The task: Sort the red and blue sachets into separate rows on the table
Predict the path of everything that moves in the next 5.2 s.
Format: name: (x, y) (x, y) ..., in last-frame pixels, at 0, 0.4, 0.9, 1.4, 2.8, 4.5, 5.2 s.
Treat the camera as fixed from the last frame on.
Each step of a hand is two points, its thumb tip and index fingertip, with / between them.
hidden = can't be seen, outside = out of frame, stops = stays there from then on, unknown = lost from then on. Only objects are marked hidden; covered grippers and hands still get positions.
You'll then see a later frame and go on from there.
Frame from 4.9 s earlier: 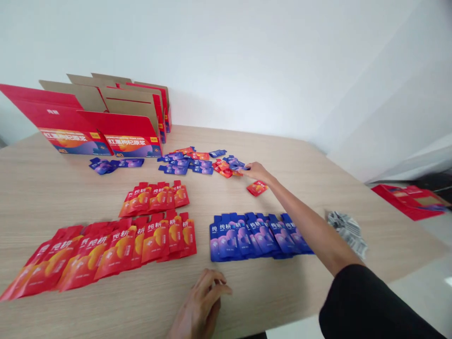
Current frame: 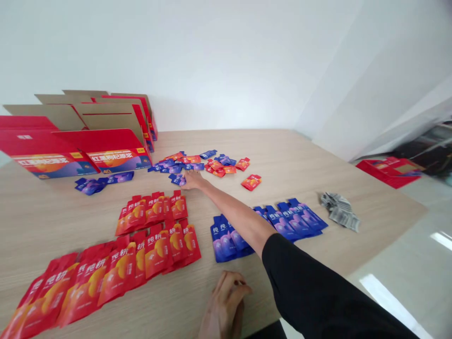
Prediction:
blue sachet: (179, 179) (230, 177) (297, 221) (294, 220) hidden hidden hidden
blue sachet: hidden hidden hidden hidden (315, 203) (226, 193) (228, 197)
left hand: (236, 297)/(253, 295) (235, 293)/(252, 294) (237, 289)/(250, 291) (236, 288)/(250, 290) (238, 289)/(249, 290) (234, 286)/(249, 289) unknown
right hand: (183, 188)/(184, 177) (232, 185)/(232, 175) (292, 224)/(293, 216) (288, 223)/(290, 217) (313, 207)/(316, 200) (224, 207)/(228, 189) (217, 161)/(226, 157)

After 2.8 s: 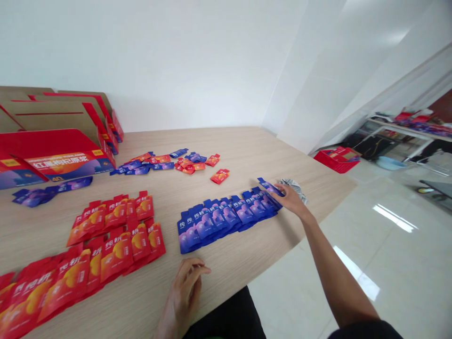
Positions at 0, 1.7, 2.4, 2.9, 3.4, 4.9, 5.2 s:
blue sachet: (271, 189) (193, 190) (195, 193) stops
blue sachet: hidden (193, 158) (193, 158) (192, 157) (204, 177) (204, 188) (207, 188)
right hand: (270, 193)/(272, 187) (192, 203)/(197, 186) (186, 160)/(195, 156) (191, 159)/(198, 153) (202, 177)/(201, 172) (202, 188)/(209, 178) (200, 164)/(201, 161)

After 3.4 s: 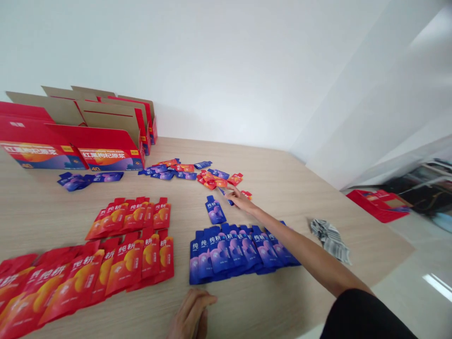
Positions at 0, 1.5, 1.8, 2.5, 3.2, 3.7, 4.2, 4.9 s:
blue sachet: (226, 195) (224, 206) (226, 208) stops
blue sachet: (220, 174) (220, 174) (220, 174) (221, 172) (241, 205) (246, 209) (246, 209) (244, 206)
left hand: (205, 311)/(217, 306) (202, 315)/(219, 312) (201, 314)/(217, 308) (199, 308)/(206, 284) (202, 309)/(207, 286) (213, 286)/(233, 288) (221, 218)/(226, 216) (215, 211)/(210, 204)
right hand: (225, 195)/(224, 189) (222, 206)/(230, 197) (224, 180)/(225, 178) (222, 176)/(225, 169) (236, 209)/(244, 200) (235, 195)/(235, 187) (225, 201)/(219, 196) (241, 205)/(245, 200)

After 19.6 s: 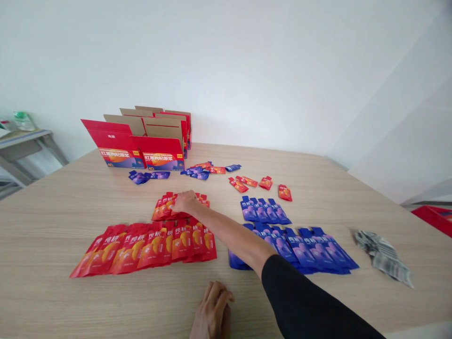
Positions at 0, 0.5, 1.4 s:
right hand: (167, 209)/(177, 204) (182, 185)/(188, 184) (234, 191)/(238, 186)

